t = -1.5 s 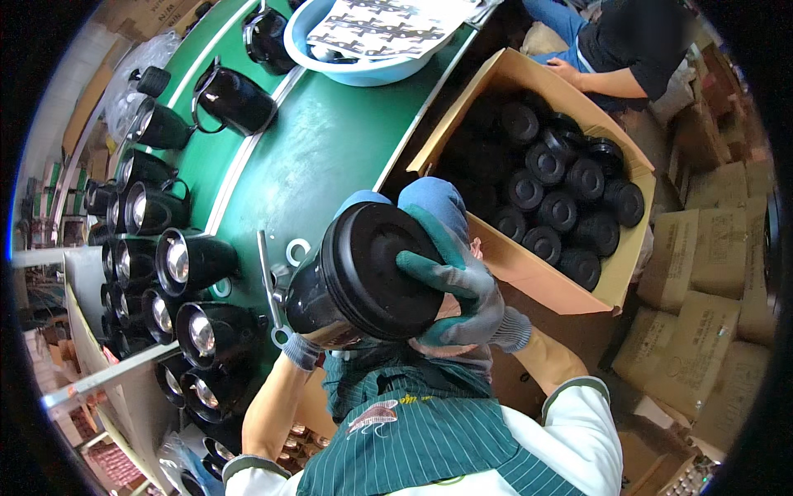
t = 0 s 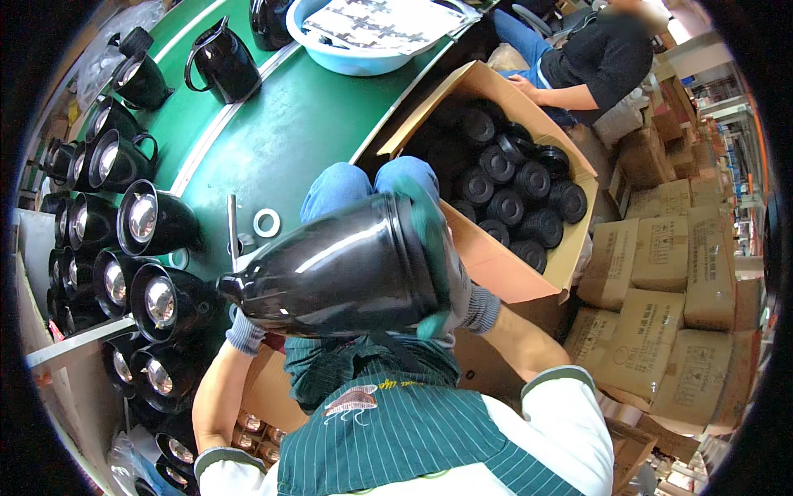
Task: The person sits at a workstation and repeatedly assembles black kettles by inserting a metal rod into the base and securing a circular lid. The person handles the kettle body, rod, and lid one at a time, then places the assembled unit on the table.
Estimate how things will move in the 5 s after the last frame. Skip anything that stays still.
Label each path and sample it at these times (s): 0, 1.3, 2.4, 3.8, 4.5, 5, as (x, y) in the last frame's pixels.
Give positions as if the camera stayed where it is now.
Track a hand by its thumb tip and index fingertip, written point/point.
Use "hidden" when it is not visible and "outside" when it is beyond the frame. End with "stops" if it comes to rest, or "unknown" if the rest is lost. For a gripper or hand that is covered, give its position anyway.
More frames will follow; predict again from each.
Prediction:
black kettle: (332, 270) (330, 262) (364, 304) (341, 297) (391, 206) (231, 89)
round black base lid: (424, 260) (433, 251) (372, 283) (344, 289) (459, 154) hidden
metal T-handle wrench: (235, 236) (235, 236) (258, 207) (369, 266) (237, 216) (234, 229)
left hand: (272, 266)/(277, 249) (280, 248)/(272, 224) (275, 246)/(256, 209) (376, 201)/(386, 170) (275, 277)/(234, 242) (232, 112)/(211, 97)
right hand: (421, 303)/(412, 205) (432, 292)/(422, 198) (409, 294)/(385, 209) (399, 398)/(357, 331) (466, 199)/(459, 174) (283, 91)/(251, 130)

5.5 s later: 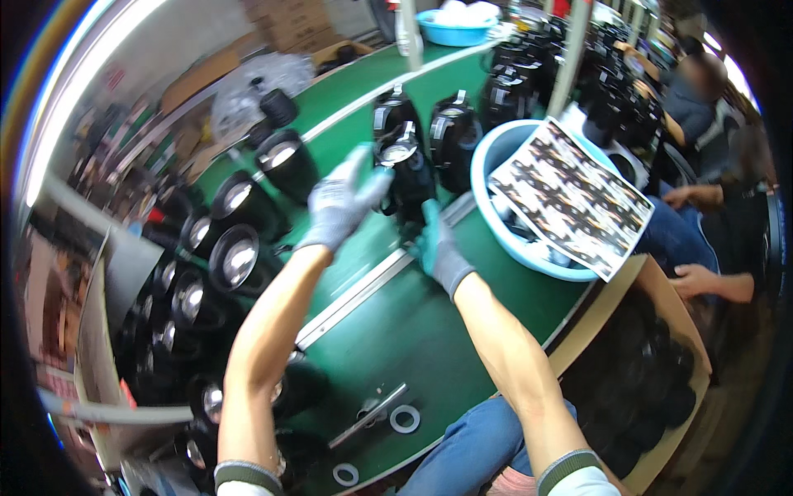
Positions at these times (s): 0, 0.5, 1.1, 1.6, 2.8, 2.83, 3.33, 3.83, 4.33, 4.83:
black kettle: (406, 180) (428, 185) stops
black kettle: (287, 164) (292, 161) (408, 462) outside (457, 462) (457, 462) outside outside outside outside
round black base lid: hidden hidden hidden hidden (655, 434) (631, 464) outside outside outside outside
left hand: (386, 180)/(364, 146) (284, 165)/(276, 142) outside outside/(420, 474) (441, 466)/(444, 453) (442, 467)/(446, 454) (413, 479)/(421, 475) outside/(407, 479) outside outside/(451, 486)
right hand: (429, 199)/(411, 207) (410, 283)/(409, 269) outside outside (626, 467)/(677, 398) (612, 490)/(665, 412) outside outside outside/(562, 493) outside

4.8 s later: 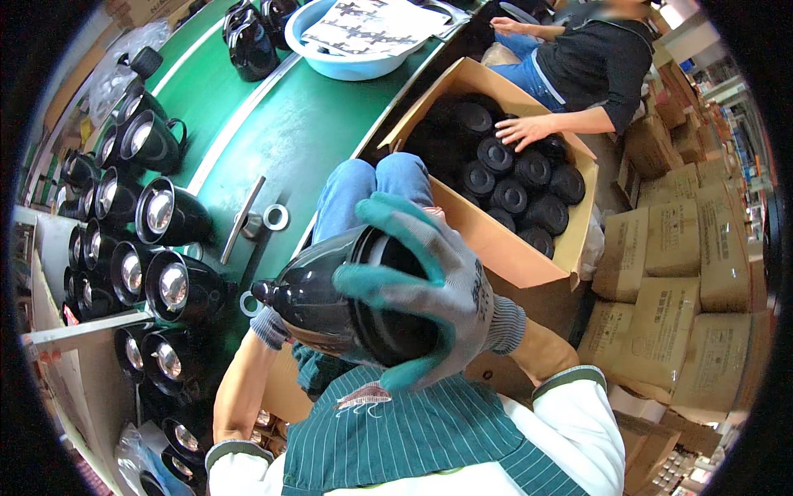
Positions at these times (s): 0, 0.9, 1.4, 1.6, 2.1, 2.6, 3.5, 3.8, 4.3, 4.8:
black kettle: (341, 298) (343, 276) (336, 254) (361, 257) (319, 258) (327, 258) (411, 242) (368, 276) (369, 304) (369, 304)
round black base lid: (399, 298) (421, 241) (415, 238) (413, 236) (409, 230) (412, 229) (436, 178) (365, 250) (364, 278) (364, 278)
metal T-handle wrench: (244, 221) (244, 221) (244, 221) (244, 221) (244, 221) (244, 221) (244, 221) (245, 212) (361, 222) (354, 228)
left hand: (311, 272)/(331, 258) (272, 279)/(277, 255) (290, 233)/(283, 218) (282, 262)/(277, 242) (263, 259)/(262, 241) (266, 254)/(265, 232) (339, 296)/(333, 253) (249, 229)/(226, 213) (347, 266)/(348, 201) (383, 262)/(340, 217)
right hand: (391, 382)/(361, 263) (409, 235)/(389, 177) (391, 283)/(384, 172) (383, 220)/(380, 187) (406, 266)/(393, 174) (419, 280)/(413, 197) (442, 200)/(413, 166) (371, 283)/(354, 206) (437, 179)/(380, 171) (337, 188)/(317, 191)

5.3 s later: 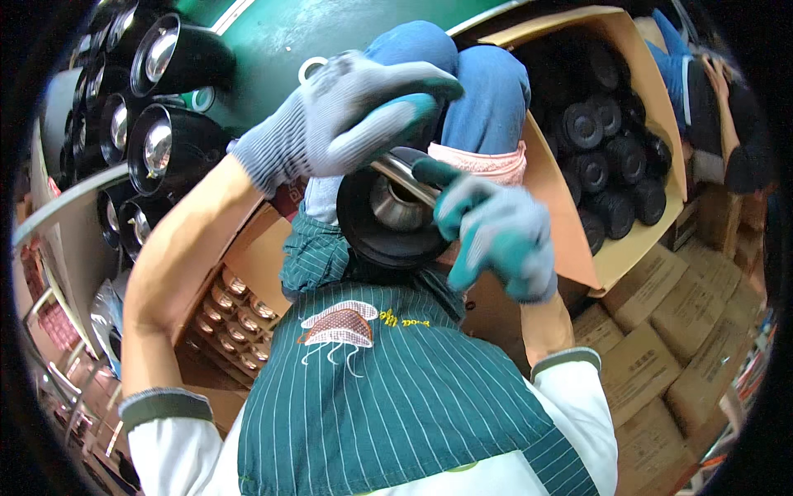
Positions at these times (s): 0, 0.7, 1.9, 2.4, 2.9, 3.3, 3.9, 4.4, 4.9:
black kettle: (390, 236) (390, 236) (390, 236) (390, 236) (403, 221) (412, 12) outside stops
round black base lid: (394, 211) (394, 211) (394, 211) (394, 211) (408, 179) outside hidden hidden hidden
metal T-handle wrench: (403, 184) (392, 152) (411, 156) (409, 192) (306, 35) (283, 43) stops
left hand: (415, 107)/(458, 82) (528, 118)/(553, 95) (432, 205)/(395, 121) (378, 212)/(409, 149) (329, 57)/(302, 38) (332, 110)/(311, 35) unknown
right hand: (509, 269)/(473, 279) (361, 335)/(356, 297) (415, 72)/(393, 81) (487, 151)/(466, 147) (388, 241)/(434, 162) (547, 9)/outside outside outside outside

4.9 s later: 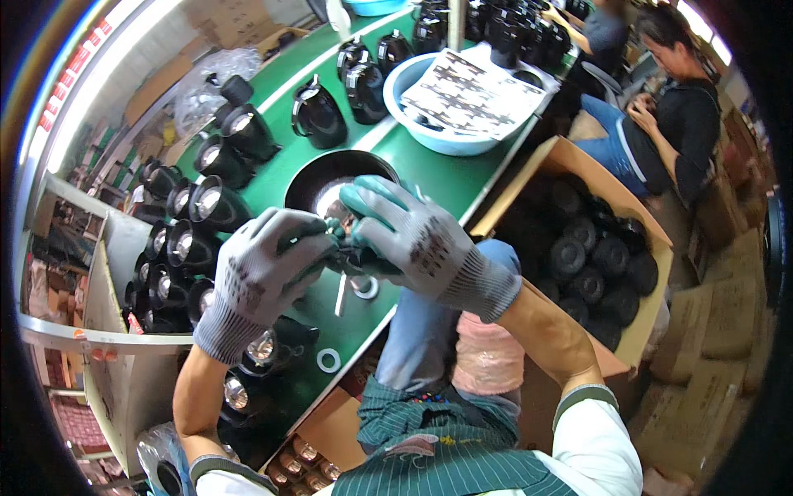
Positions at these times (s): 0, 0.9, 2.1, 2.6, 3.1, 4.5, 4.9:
black kettle: (343, 211) (367, 301) (405, 352) (437, 361) (430, 339) (475, 349) (441, 376)
round black base lid: hidden hidden (476, 359) (513, 348) (504, 317) (479, 333) (445, 363)
metal T-handle wrench: (346, 288) (346, 288) (346, 288) (346, 288) (346, 288) (346, 288) (369, 252)
left hand: (310, 264)/(318, 233) (378, 285)/(391, 277) (361, 338)/(375, 326) (384, 347)/(388, 321) (374, 326)/(368, 298) (377, 334)/(381, 311) (362, 272)/(351, 251)
right hand: (372, 260)/(357, 218) (522, 297)/(518, 269) (472, 419)/(472, 307) (492, 334)/(482, 308) (497, 341)/(502, 288) (489, 370)/(464, 311) (505, 325)/(467, 277)

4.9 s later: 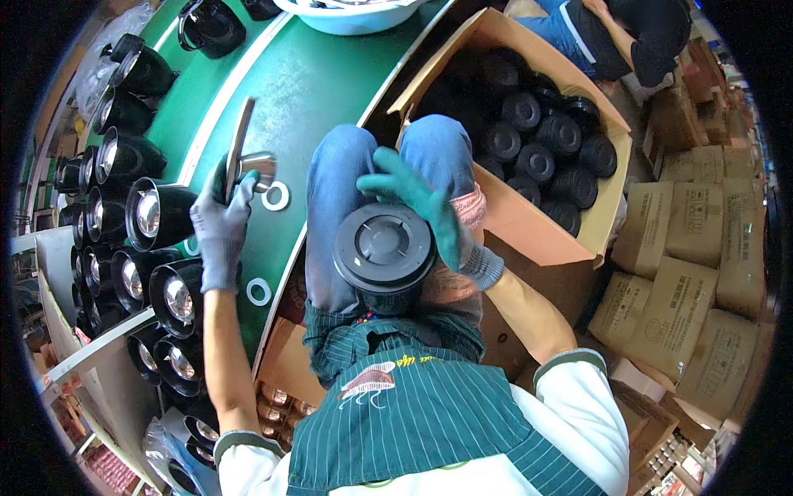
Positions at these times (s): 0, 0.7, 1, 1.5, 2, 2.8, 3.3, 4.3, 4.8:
black kettle: (385, 270) (385, 270) (385, 270) (385, 270) (385, 270) (385, 270) (385, 270) (385, 270) (380, 305)
round black base lid: (384, 244) (384, 244) (384, 244) (384, 244) (384, 244) (384, 244) (384, 244) (384, 244) (376, 271)
metal T-handle wrench: (243, 155) (371, 212) (354, 267) (382, 254) (367, 229) (358, 244) (366, 284) (394, 240) (249, 170)
left hand: (257, 183)/(242, 163) (427, 271)/(371, 212) (325, 226)/(330, 174) (432, 174)/(445, 170) (430, 145)/(427, 166) (419, 148)/(419, 139) (381, 239)/(344, 247) (385, 283)/(379, 217) (289, 183)/(254, 166)
right hand: (432, 212)/(379, 158) (353, 179)/(328, 178) (453, 243)/(416, 264) (382, 382)/(390, 353) (394, 372)/(350, 324) (343, 365)/(362, 345) (509, 217)/(443, 190) (417, 179)/(404, 170) (384, 317)/(395, 235)

